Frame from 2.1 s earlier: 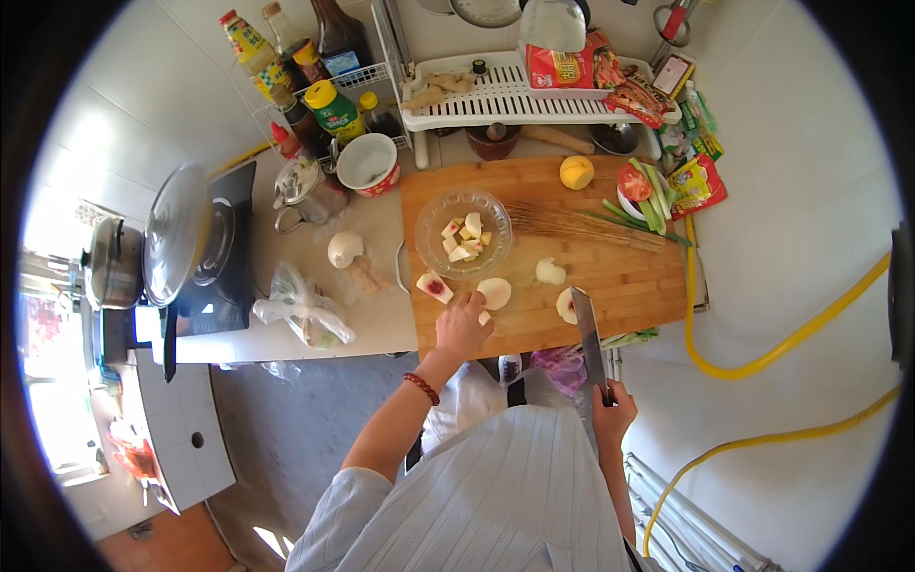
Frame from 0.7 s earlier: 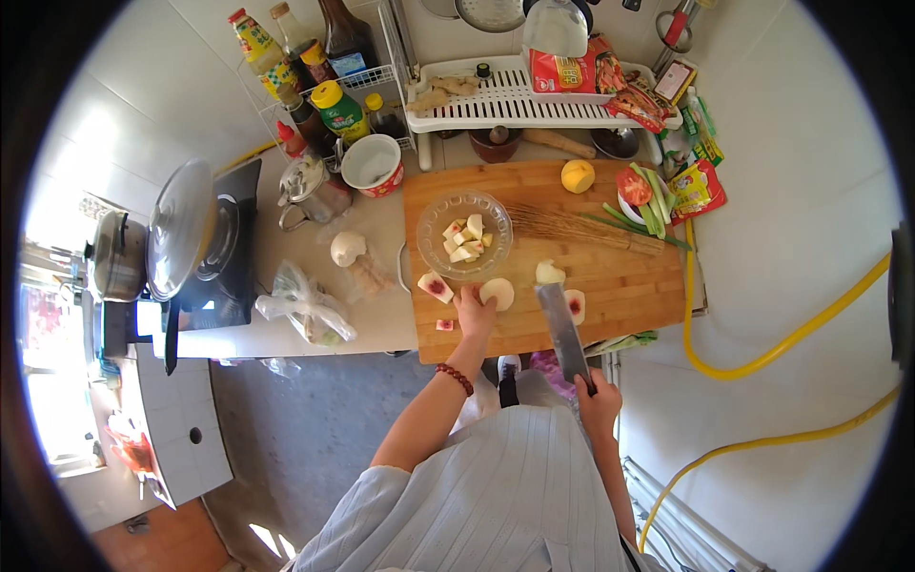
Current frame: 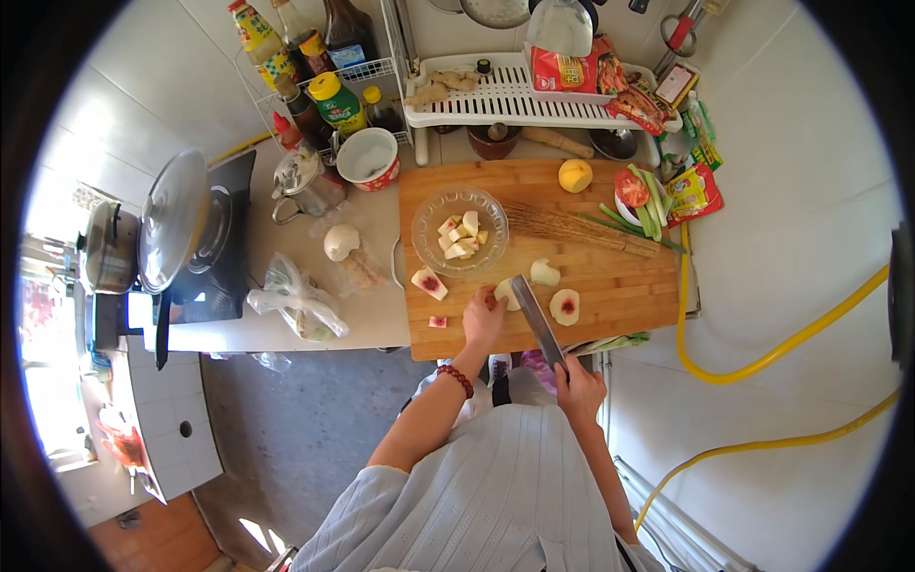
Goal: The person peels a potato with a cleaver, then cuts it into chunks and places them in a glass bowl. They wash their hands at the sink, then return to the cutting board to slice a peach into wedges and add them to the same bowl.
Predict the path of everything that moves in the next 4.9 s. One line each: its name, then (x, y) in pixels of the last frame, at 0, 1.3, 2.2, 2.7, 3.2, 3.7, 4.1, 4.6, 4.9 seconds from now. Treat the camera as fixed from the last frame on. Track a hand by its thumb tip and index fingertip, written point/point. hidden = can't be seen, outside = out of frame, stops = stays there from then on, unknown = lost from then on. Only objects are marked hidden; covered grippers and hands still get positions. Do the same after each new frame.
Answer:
steel cleaver: (538, 323) (527, 319) (537, 327) (522, 334) (513, 338) (559, 326) (574, 333) (577, 332) (568, 335)
round pale peach slice: (508, 293) (511, 296) (498, 308) (491, 310) (492, 309) (504, 305) (463, 239) stops
left hand: (505, 300)/(492, 289) (500, 308)/(496, 286) (494, 315)/(488, 303) (493, 315)/(483, 309) (484, 318)/(476, 305) (505, 313)/(499, 298) (473, 252)/(462, 236) (514, 304)/(529, 286) (511, 311)/(514, 293)
right hand: (559, 366)/(564, 368) (545, 361)/(556, 357) (555, 371)/(565, 370) (545, 377)/(555, 372) (546, 374)/(556, 377) (567, 370)/(577, 369) (575, 377)/(586, 382) stops

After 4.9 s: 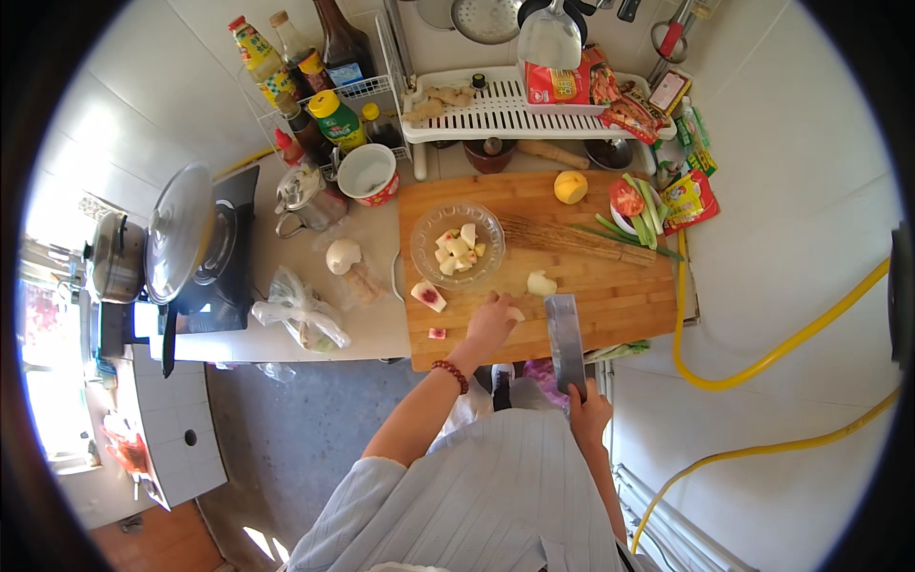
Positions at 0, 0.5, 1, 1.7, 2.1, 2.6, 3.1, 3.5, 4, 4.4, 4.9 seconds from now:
steel cleaver: (566, 345) (531, 343) (526, 346) (573, 341) (604, 349) (601, 371) (589, 360) (529, 344) stops
pale peach wedge: (515, 313) (500, 322) (508, 319) (515, 315) (447, 255) hidden hidden hidden hidden hidden hidden
pale yellowish peach chunk: (542, 283) (542, 283) (542, 283) (542, 283) (542, 283) (546, 288) (521, 303) (493, 316) stops
left hand: (509, 322)/(513, 304) (503, 329)/(494, 318) (502, 327)/(493, 317) (511, 324)/(511, 308) (449, 267)/(448, 244) (531, 298)/(540, 276) (518, 318)/(511, 295) (498, 326)/(484, 305) (496, 326)/(481, 309) (491, 327)/(481, 311) (487, 319)/(483, 316)
right hand: (571, 388)/(581, 389) (554, 385)/(563, 387) (554, 385)/(561, 383) (577, 384)/(586, 390) (596, 390)/(600, 394) (590, 412)/(595, 420) (583, 403)/(590, 410) (549, 384)/(560, 388) (540, 380)/(551, 377) (543, 379)/(554, 376) (544, 384)/(556, 385)

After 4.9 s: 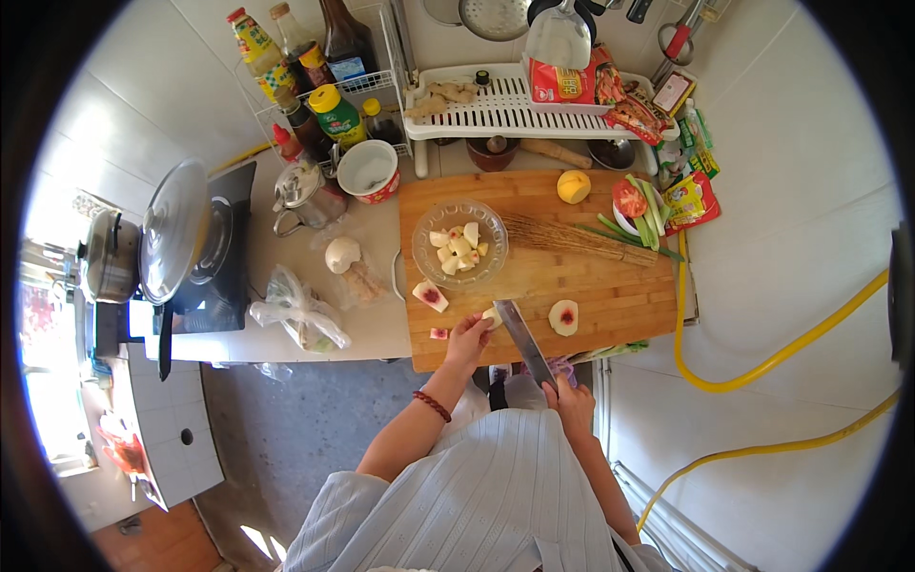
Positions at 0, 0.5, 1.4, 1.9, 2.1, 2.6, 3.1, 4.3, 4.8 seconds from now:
steel cleaver: (525, 343) (519, 314) (542, 302) (580, 333) (582, 340) (620, 345) (618, 369) (533, 339) (522, 330)
pale yellowish peach chunk: (492, 317) (490, 278) (453, 257) (460, 247) (460, 247) hidden hidden hidden hidden
round peach slice with red center: (563, 317) (563, 317) (563, 317) (563, 317) (563, 317) (563, 317) (560, 317) (496, 317) (496, 316)
left hand: (488, 319)/(485, 315) (475, 280)/(477, 282) (458, 274)/(459, 262) (504, 315)/(516, 304) (511, 322)/(519, 302) (479, 275)/(479, 249) (554, 316)/(542, 301) (497, 329)/(484, 319) (496, 328)/(484, 317)
right hand: (546, 385)/(557, 385) (549, 353)/(556, 355) (557, 348)/(567, 347) (579, 381)/(591, 381) (583, 386)/(592, 391) (608, 386)/(611, 392) (603, 410)/(606, 414) (549, 379)/(559, 378) (534, 372)/(547, 366)

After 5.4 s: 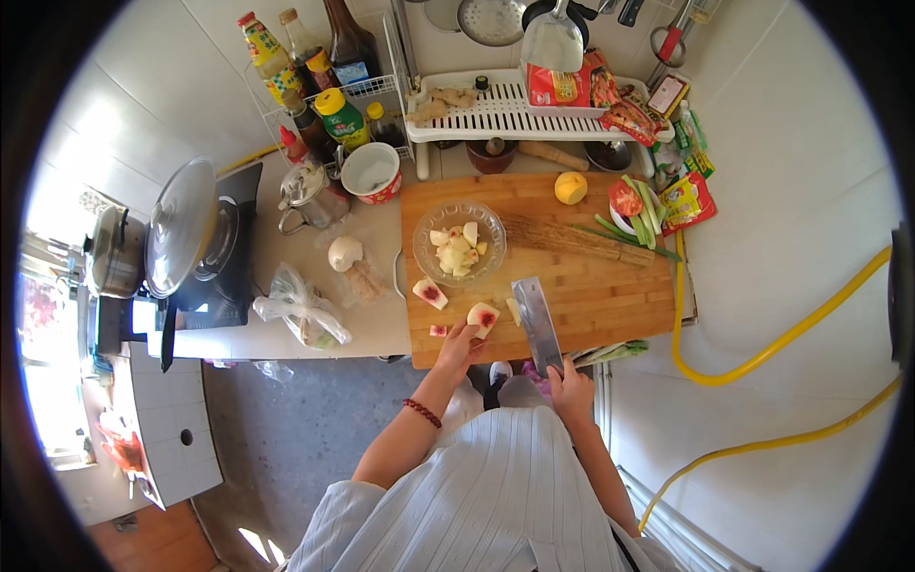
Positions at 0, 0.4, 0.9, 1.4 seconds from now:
steel cleaver: (538, 327) (524, 337) (521, 341) (528, 334)

